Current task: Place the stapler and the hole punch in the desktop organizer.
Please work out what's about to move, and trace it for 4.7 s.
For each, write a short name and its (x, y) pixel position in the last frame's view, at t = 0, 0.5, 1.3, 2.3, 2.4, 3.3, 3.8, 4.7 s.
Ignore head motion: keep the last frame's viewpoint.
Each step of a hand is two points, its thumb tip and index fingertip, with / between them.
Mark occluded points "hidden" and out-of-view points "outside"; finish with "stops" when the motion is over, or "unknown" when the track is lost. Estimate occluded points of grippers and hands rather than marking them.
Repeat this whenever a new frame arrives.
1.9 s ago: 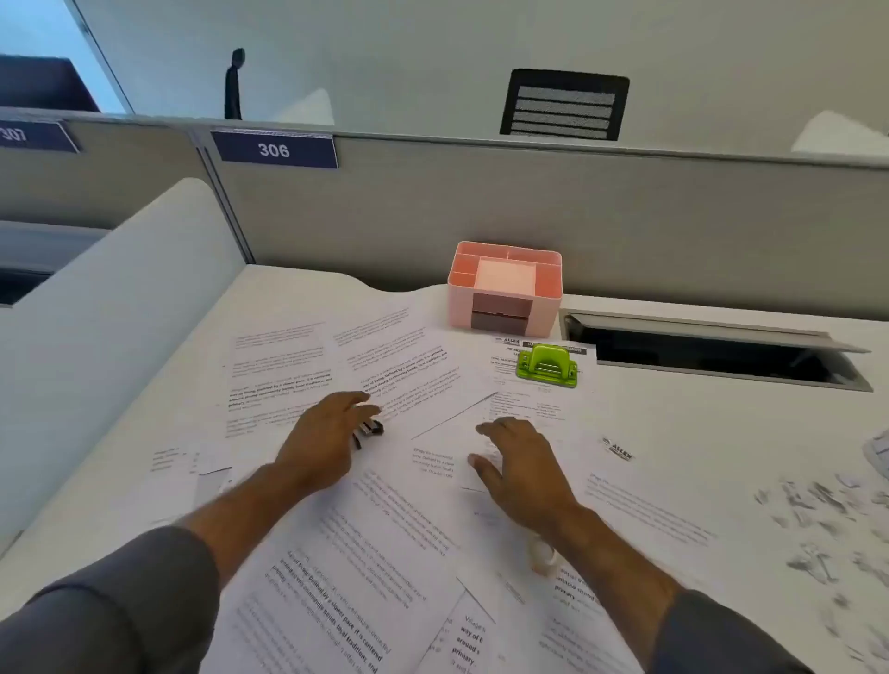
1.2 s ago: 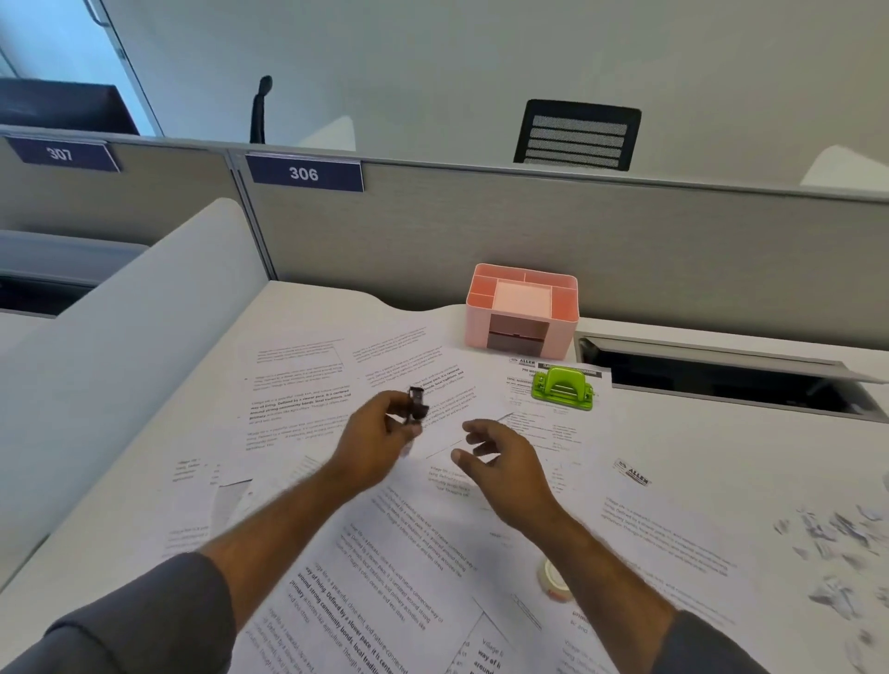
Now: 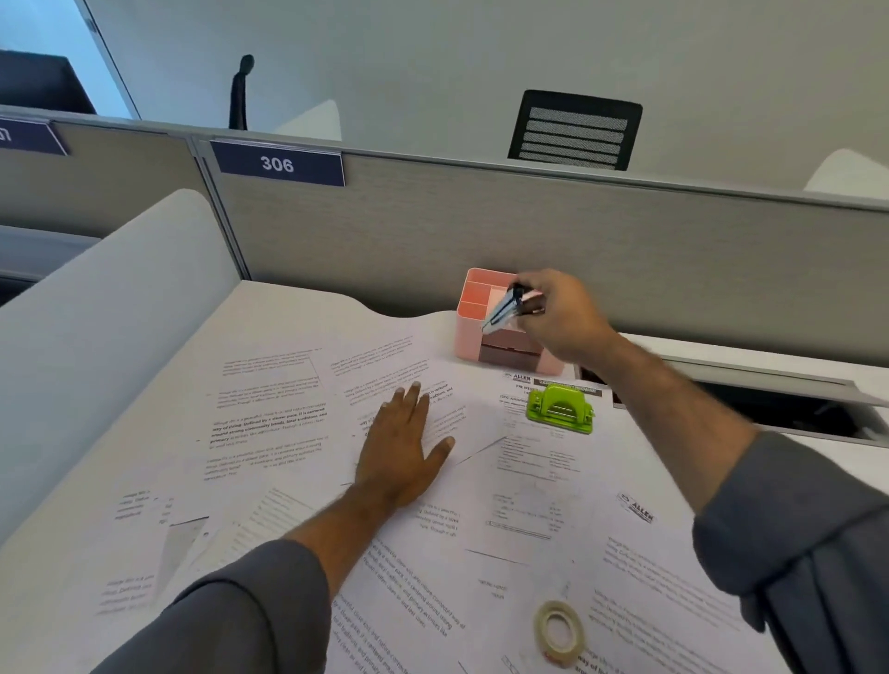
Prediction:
small black and silver stapler: (506, 308) (481, 289) (469, 312) stops
green hole punch: (560, 409) (560, 409) (560, 409) (555, 407) (553, 409) (598, 317) (574, 307) (561, 324)
right hand: (516, 323)/(506, 287) (504, 288)/(474, 272) (504, 310)/(484, 294) (561, 410)/(578, 405) (560, 412)/(577, 406) (590, 318)/(620, 302) (568, 300)/(591, 294) (563, 335)/(571, 328)

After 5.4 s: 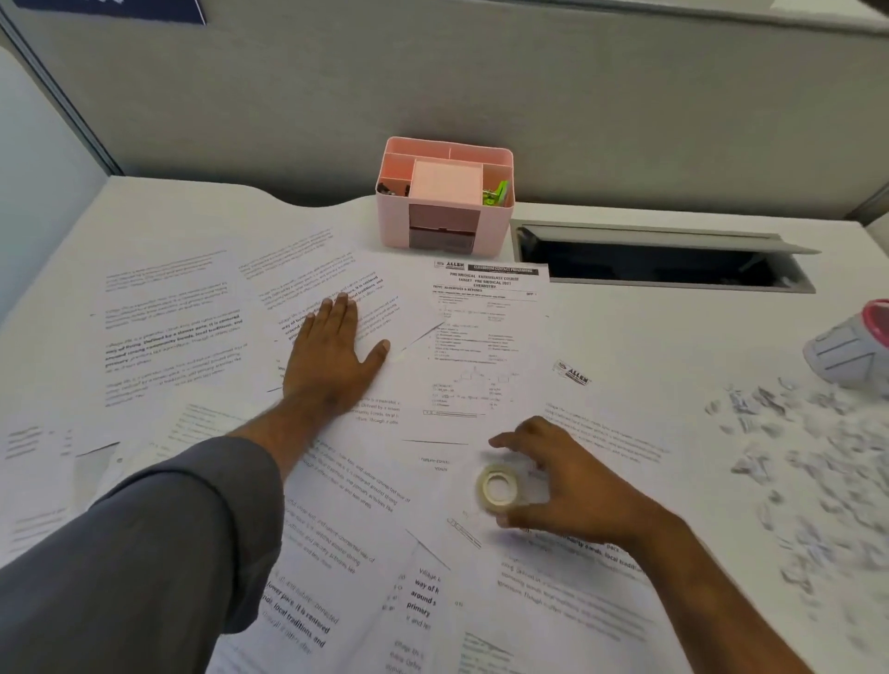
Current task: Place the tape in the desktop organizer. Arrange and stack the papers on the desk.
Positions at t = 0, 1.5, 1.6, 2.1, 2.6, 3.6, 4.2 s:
roll of tape: (499, 488) (461, 173) (457, 169) (448, 183) stops
stack of printed papers: (576, 549) (576, 549) (576, 549) (576, 549) (576, 549) (576, 549) (668, 598)
left hand: (381, 338)/(346, 296) (381, 338)/(346, 295) (381, 338)/(345, 294) (381, 337)/(346, 294) (362, 338)/(342, 306) (534, 546)/(495, 487) (583, 542)/(503, 497)
right hand: (494, 518)/(488, 440) (443, 186)/(463, 161) (438, 180)/(463, 156) (450, 186)/(472, 169) (491, 350)/(501, 330) (624, 576)/(629, 512) (608, 613)/(611, 525)

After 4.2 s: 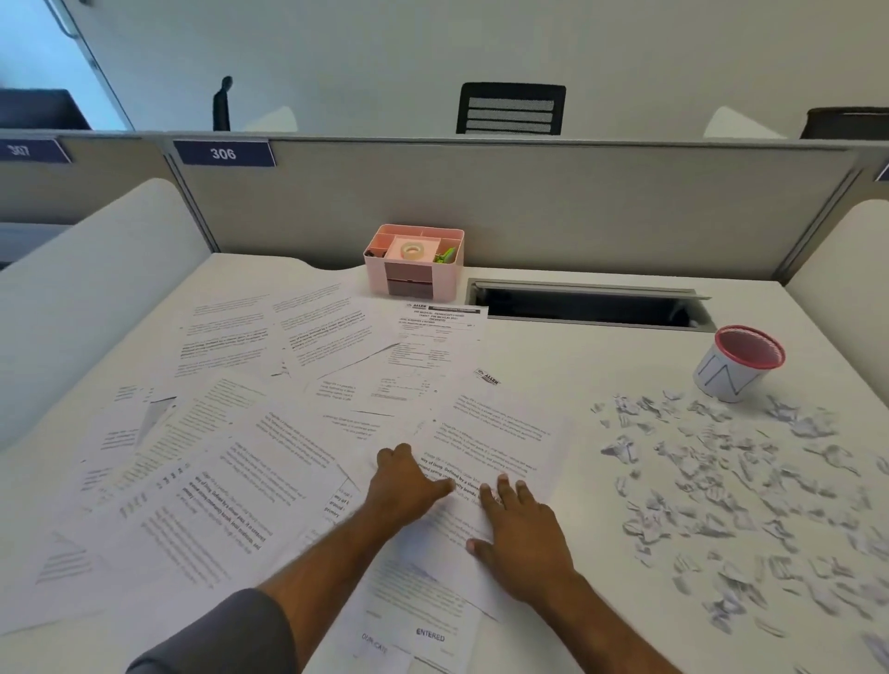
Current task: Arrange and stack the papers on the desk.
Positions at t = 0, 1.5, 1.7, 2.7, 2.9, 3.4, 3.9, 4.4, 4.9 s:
stack of printed papers: (469, 479) (445, 442) (432, 409) (419, 421) (414, 423) (411, 421) (432, 406) (382, 396) (406, 448)
printed sheets with bold lines: (222, 507) (222, 507) (222, 507) (222, 507) (218, 517) (216, 505) (181, 406) (326, 387) hidden
left hand: (456, 480)/(410, 451) (406, 422)/(393, 419) (384, 411)/(373, 409) (243, 485)/(181, 427) (237, 483)/(182, 428) (224, 459)/(205, 438) (173, 365)/(152, 361) (279, 366)/(284, 366) (340, 404)/(347, 403)
right hand: (466, 532)/(485, 475) (464, 478)/(485, 442) (490, 439)/(527, 421) (445, 438)/(452, 425) (440, 438)/(446, 427) (436, 437)/(444, 423) (458, 416)/(462, 409) (432, 401)/(430, 395) (458, 379)/(428, 389)

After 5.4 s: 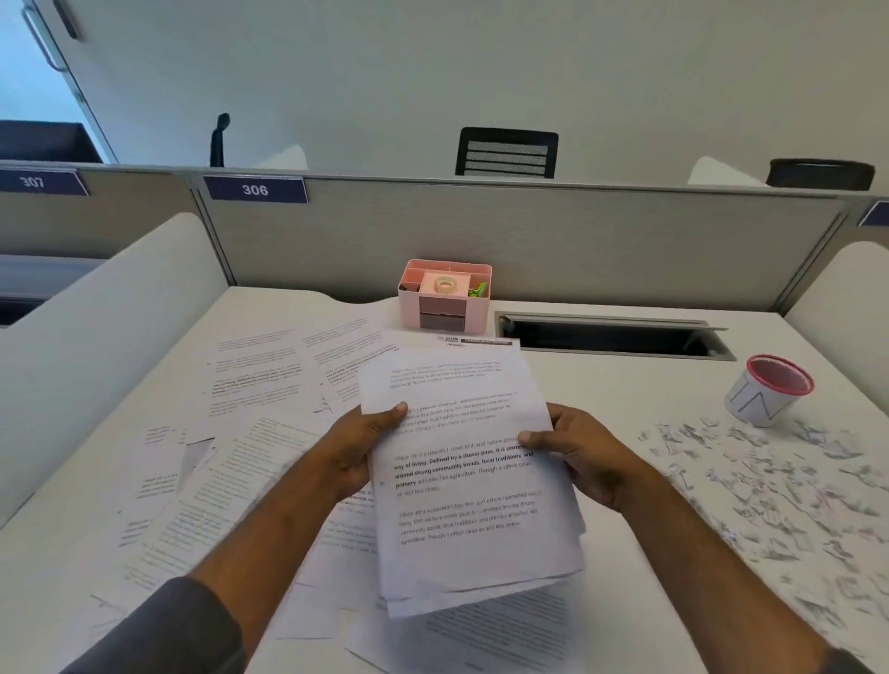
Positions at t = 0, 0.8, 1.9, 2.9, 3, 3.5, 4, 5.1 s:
stack of printed papers: (469, 472) (472, 379) (469, 441) (576, 488) (577, 486) (577, 474) (568, 472) (559, 469)
densely printed stamped sheets: (493, 632) (493, 632) (493, 632) (503, 597) (501, 595) (487, 594) (486, 598) (400, 546)
left hand: (410, 413)/(417, 404) (423, 368)/(419, 342) (417, 447)/(419, 445) (474, 556)/(434, 511) (473, 555)/(439, 514) (462, 553)/(408, 510) (468, 556)/(428, 527) (373, 518)/(360, 495)
right hand: (518, 436)/(506, 420) (528, 388)/(531, 371) (534, 446)/(527, 431) (633, 485)/(625, 469) (635, 483)/(626, 466) (634, 473)/(626, 455) (623, 470)/(616, 452) (615, 467)/(607, 451)

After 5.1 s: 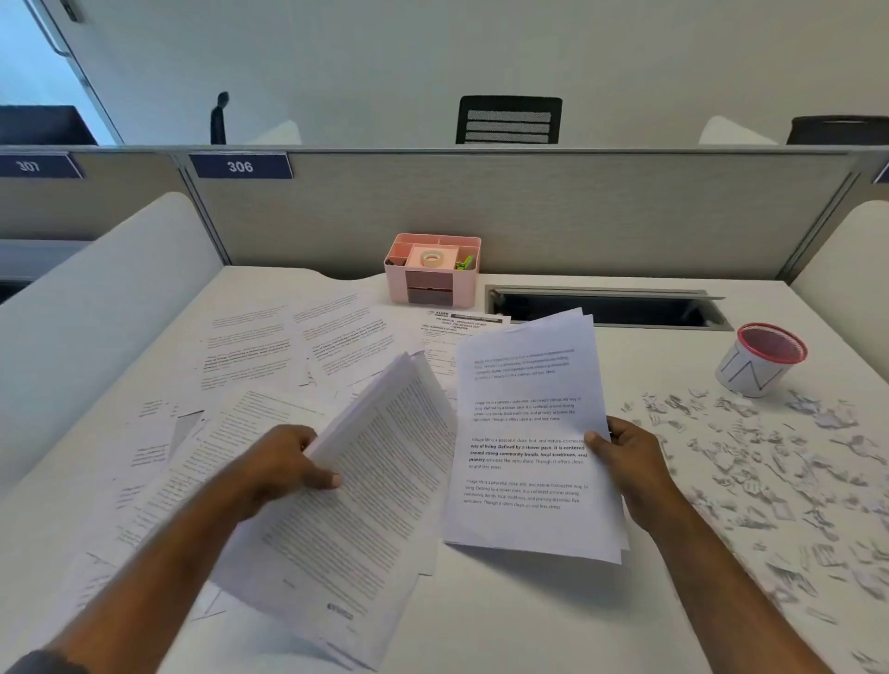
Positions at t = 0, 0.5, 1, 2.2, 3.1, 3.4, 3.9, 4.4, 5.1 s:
stack of printed papers: (532, 438) (504, 429) (474, 404) (442, 423) (438, 384) (435, 320) (439, 374) stops
densely printed stamped sheets: (354, 507) (314, 402) (363, 403) hidden hidden hidden hidden hidden hidden
left hand: (340, 482)/(330, 461) (294, 394)/(288, 370) (375, 394)/(381, 381) (386, 410)/(389, 407) (384, 353)/(379, 345) (379, 324)/(372, 311) (382, 353)/(384, 336) (391, 370)/(392, 358) (397, 384)/(396, 375)
right hand: (587, 435)/(581, 420) (555, 424)/(549, 411) (508, 401)/(498, 388) (514, 390)/(495, 389) (490, 364)/(495, 355) (495, 342)/(499, 334) (495, 364)/(496, 357) (513, 370)/(505, 369) (509, 414)/(525, 397)

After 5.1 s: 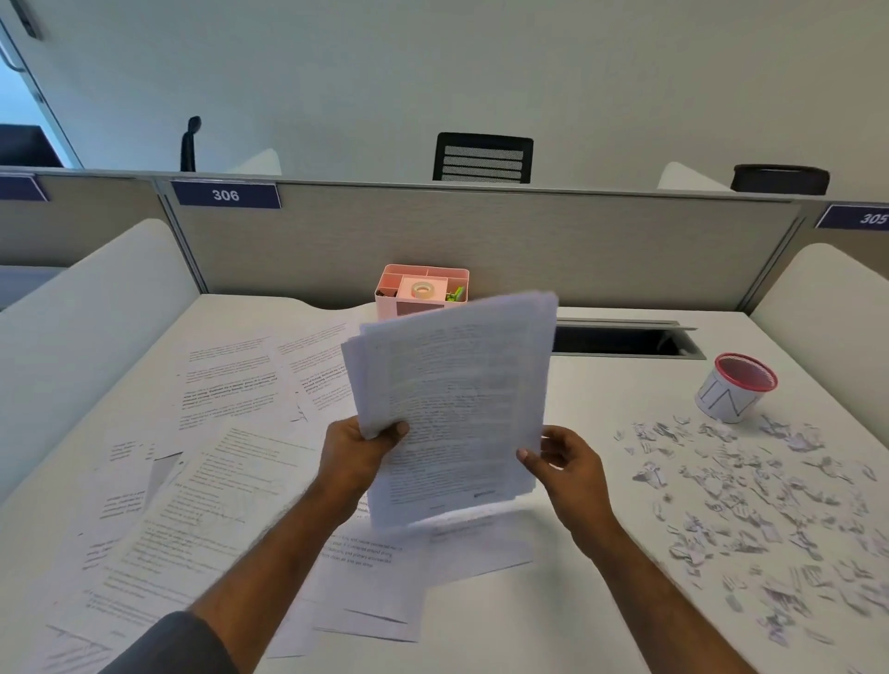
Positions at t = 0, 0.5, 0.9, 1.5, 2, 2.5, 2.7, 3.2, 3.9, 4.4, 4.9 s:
stack of printed papers: (451, 407) (409, 382) (432, 418) (434, 403) (442, 459) (448, 443) (454, 429) (401, 448) (373, 460) (386, 448) (378, 442)
left hand: (406, 421)/(405, 412) (383, 424)/(374, 405) (269, 380)/(299, 384) (343, 403)/(343, 379) (372, 428)/(367, 417) (322, 421)/(267, 417) (351, 449)/(340, 461) (370, 463)/(362, 445) (271, 463)/(272, 454) (213, 488)/(176, 454) (217, 492)/(183, 470)
right hand: (519, 449)/(532, 431) (488, 435)/(488, 421) (529, 415)/(522, 409) (534, 408)/(532, 399) (535, 431)/(531, 427) (523, 465)/(519, 454) (515, 481)/(517, 461) (469, 508)/(471, 483) (419, 486)/(416, 469) (427, 469)/(426, 457) (416, 461)/(416, 449)

